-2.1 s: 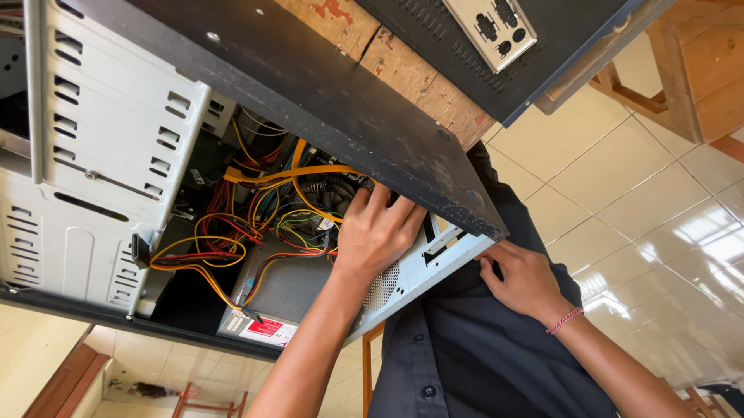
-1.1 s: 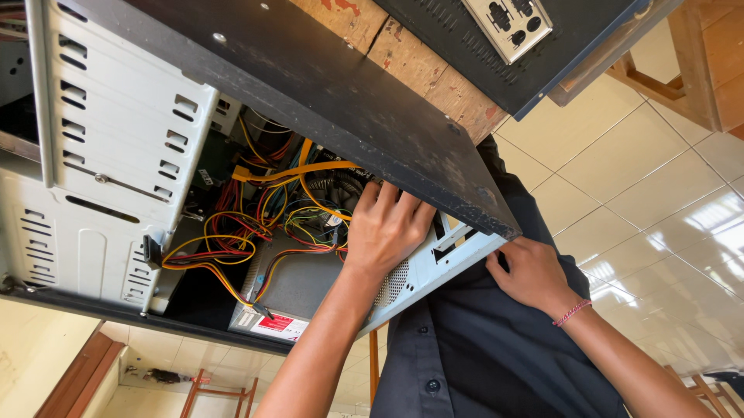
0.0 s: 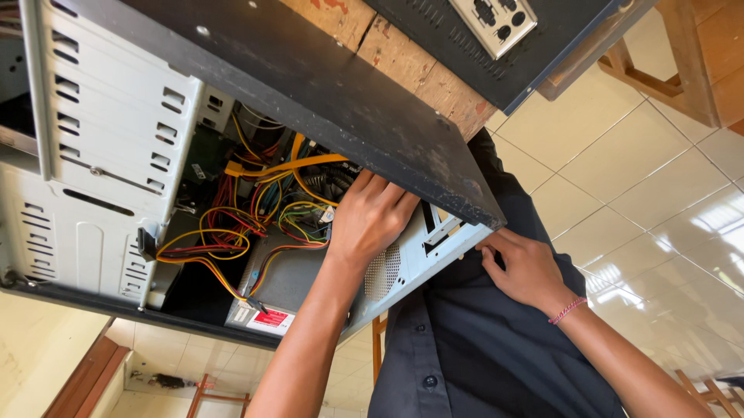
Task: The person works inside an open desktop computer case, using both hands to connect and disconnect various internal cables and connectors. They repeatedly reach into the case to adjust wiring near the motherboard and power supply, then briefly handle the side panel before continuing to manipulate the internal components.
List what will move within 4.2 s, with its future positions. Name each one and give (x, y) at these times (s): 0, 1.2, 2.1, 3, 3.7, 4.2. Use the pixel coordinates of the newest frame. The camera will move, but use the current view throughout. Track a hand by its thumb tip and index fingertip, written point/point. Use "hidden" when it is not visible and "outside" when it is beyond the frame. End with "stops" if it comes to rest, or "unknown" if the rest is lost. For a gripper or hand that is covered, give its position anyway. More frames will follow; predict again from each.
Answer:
orange SATA data cable: (300, 164) (302, 167) (308, 162) (303, 154) (302, 152) (308, 151)
left hand: (413, 186)/(415, 184) (414, 189)/(419, 179) (411, 181)/(411, 175) (401, 158)/(405, 165) (388, 158)/(399, 162) (387, 165)/(401, 167)
right hand: (483, 250)/(482, 250) (488, 252)/(483, 253) (485, 252)/(480, 252) (467, 256)/(462, 256) stops

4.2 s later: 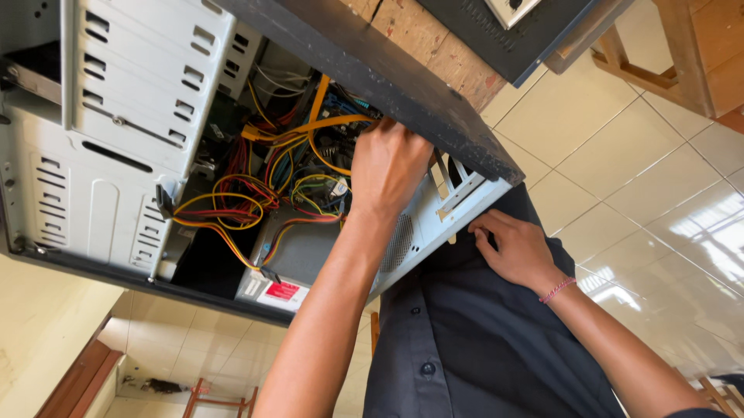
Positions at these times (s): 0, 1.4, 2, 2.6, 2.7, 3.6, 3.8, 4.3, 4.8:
bundle of red, yellow and black power cables: (229, 203) (229, 203) (229, 203) (273, 212) (297, 208) (357, 277) (361, 293) (331, 256) (299, 157)
left hand: (400, 135)/(414, 137) (321, 228)/(318, 211) (274, 330)/(246, 337) (297, 337)/(251, 339) (305, 332)/(267, 321) (380, 387)/(346, 364) (405, 404)/(365, 384) (364, 335)/(357, 288) (278, 196)/(258, 192)
right hand: (477, 229)/(472, 231) (498, 222)/(487, 220) (429, 247)/(406, 237) (323, 277)/(299, 268) (357, 277)/(337, 273) (419, 242)/(387, 234) (418, 279)/(378, 281) (378, 319)/(367, 317) (277, 105)/(280, 101)

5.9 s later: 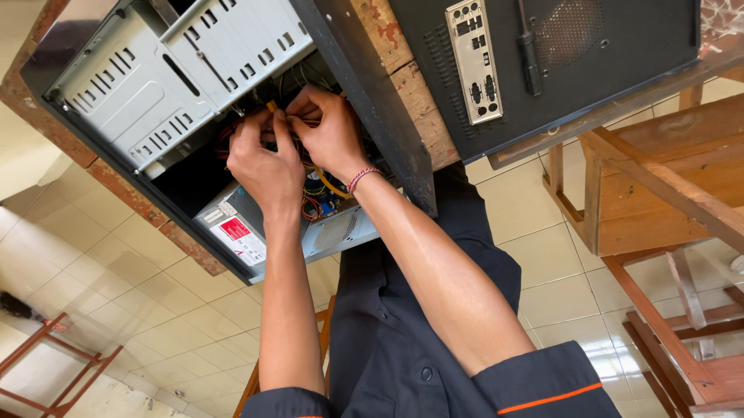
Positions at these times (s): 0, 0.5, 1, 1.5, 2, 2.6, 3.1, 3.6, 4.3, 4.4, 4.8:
orange SATA data cable: (284, 116) (281, 117) (279, 117) (283, 117) (281, 115) (280, 112) (328, 105) (331, 107) (337, 182) (331, 180) (312, 132)
bundle of red, yellow and black power cables: (264, 123) (274, 131) (274, 132) (279, 131) (243, 116) (240, 114) (241, 120) (244, 120) (265, 120) (264, 126) (266, 153)
left hand: (272, 112)/(274, 114) (249, 92)/(260, 130) (244, 97)/(264, 129) (245, 97)/(263, 140) (245, 98)/(261, 140) (246, 95)/(262, 132) (250, 92)/(267, 133) (252, 89)/(272, 121) (268, 112)/(270, 118) (260, 122)/(252, 119) (204, 229)/(192, 215)
right hand: (285, 118)/(281, 113) (286, 116)/(283, 112) (284, 117)/(281, 112) (289, 113)/(285, 104) (286, 110)/(281, 107) (284, 106)/(280, 108) (275, 112)/(276, 111) (285, 117)/(283, 115) (294, 119)/(282, 97) (301, 121)/(284, 97) (346, 200)/(330, 176)

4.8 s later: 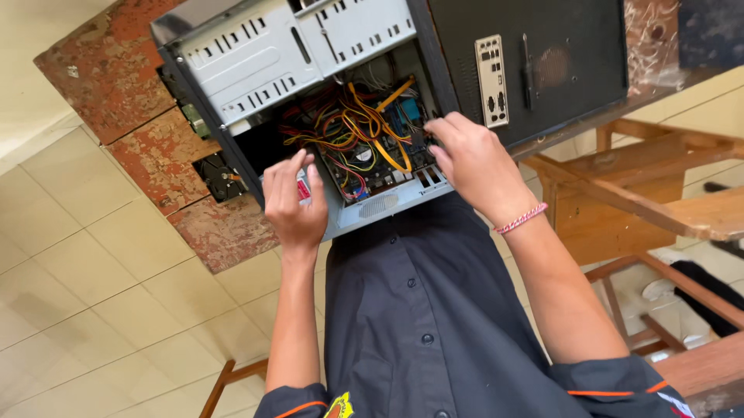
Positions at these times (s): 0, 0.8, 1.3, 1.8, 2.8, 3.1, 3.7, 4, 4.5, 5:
left hand: (310, 165)/(306, 149) (282, 184)/(289, 173) (285, 182)/(289, 175) (286, 181)/(290, 173) (285, 179)/(289, 171) (288, 179)/(293, 169) (287, 178)/(292, 170) (285, 178)/(289, 171) (348, 175)/(354, 168) (345, 142)/(342, 129)
right hand: (433, 149)/(424, 129) (398, 126)/(405, 103) (385, 91)/(388, 74) (389, 77)/(394, 70) (392, 81)/(392, 68) (412, 122)/(414, 89) (416, 123)/(426, 85) (412, 128)/(417, 86) (374, 169)/(363, 165) (372, 175)/(370, 161)

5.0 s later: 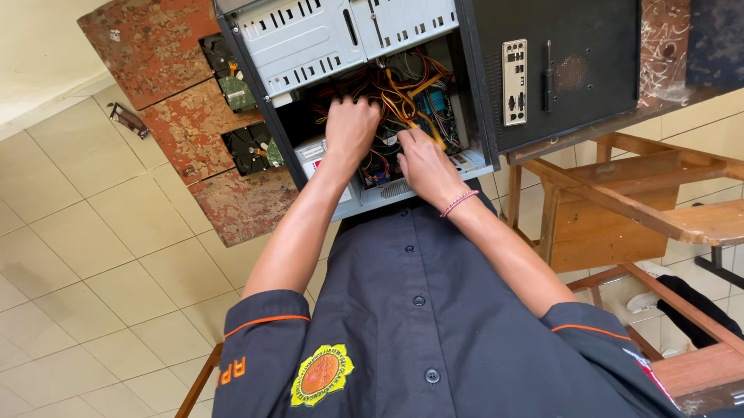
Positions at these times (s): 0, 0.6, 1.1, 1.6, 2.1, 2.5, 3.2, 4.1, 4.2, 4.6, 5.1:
bundle of red, yellow and black power cables: (363, 102) (361, 95) (362, 95) (363, 102) (367, 102) (361, 96) (356, 101) (337, 112) (335, 111) (331, 111) (362, 93)
left hand: (371, 125)/(370, 112) (350, 103)/(346, 101) (362, 106)/(354, 101) (346, 110)/(361, 106) (360, 109)/(364, 101) (355, 98)/(356, 99) (357, 126)/(365, 120) (373, 142)/(381, 132) (370, 145)/(377, 135) (366, 143)/(368, 138) (374, 118)/(376, 110)
right hand: (398, 156)/(397, 143) (385, 165)/(400, 128) (379, 166)/(371, 131) (376, 128)/(362, 109) (387, 151)/(368, 124) (372, 131)/(357, 110) (378, 134)/(371, 133) (337, 106)/(350, 83) (333, 107)/(356, 86) (337, 108)/(361, 95) (484, 111)/(467, 98)

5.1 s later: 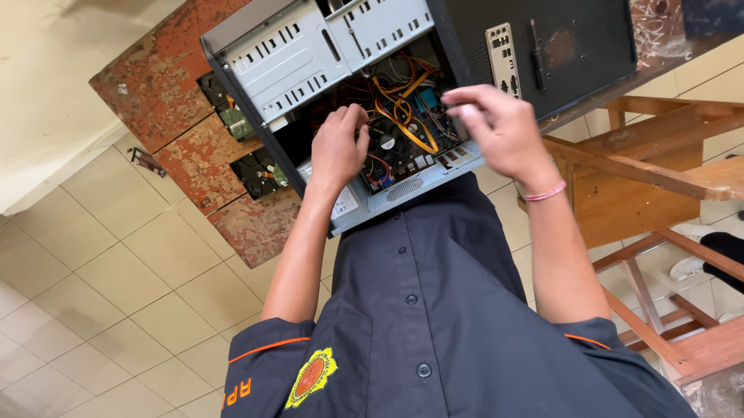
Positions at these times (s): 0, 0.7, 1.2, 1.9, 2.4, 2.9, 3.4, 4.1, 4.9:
silver I/O shield plate: (503, 63) (503, 63) (503, 63) (506, 66) (469, 70) (460, 64) stops
black screwdriver: (538, 56) (538, 56) (538, 56) (538, 56) (538, 56) (538, 56) (538, 56) (541, 62) (576, 107)
bundle of red, yellow and black power cables: (349, 107) (350, 106) (363, 120) stops
left hand: (364, 128)/(364, 120) (368, 106)/(368, 103) (366, 135)/(377, 130) (387, 168)/(395, 162) (380, 172)/(387, 165) (377, 173)/(383, 165) (379, 174)/(386, 165) (564, 178)/(556, 158) (523, 126)/(483, 118)
right hand: (465, 106)/(447, 96) (528, 107)/(518, 104) (584, 100)/(578, 95) (506, 103)/(533, 74) (478, 105)/(484, 89) (466, 98)/(480, 77) (490, 91)/(499, 74) (547, 77)/(557, 67) (591, 122)/(578, 122)

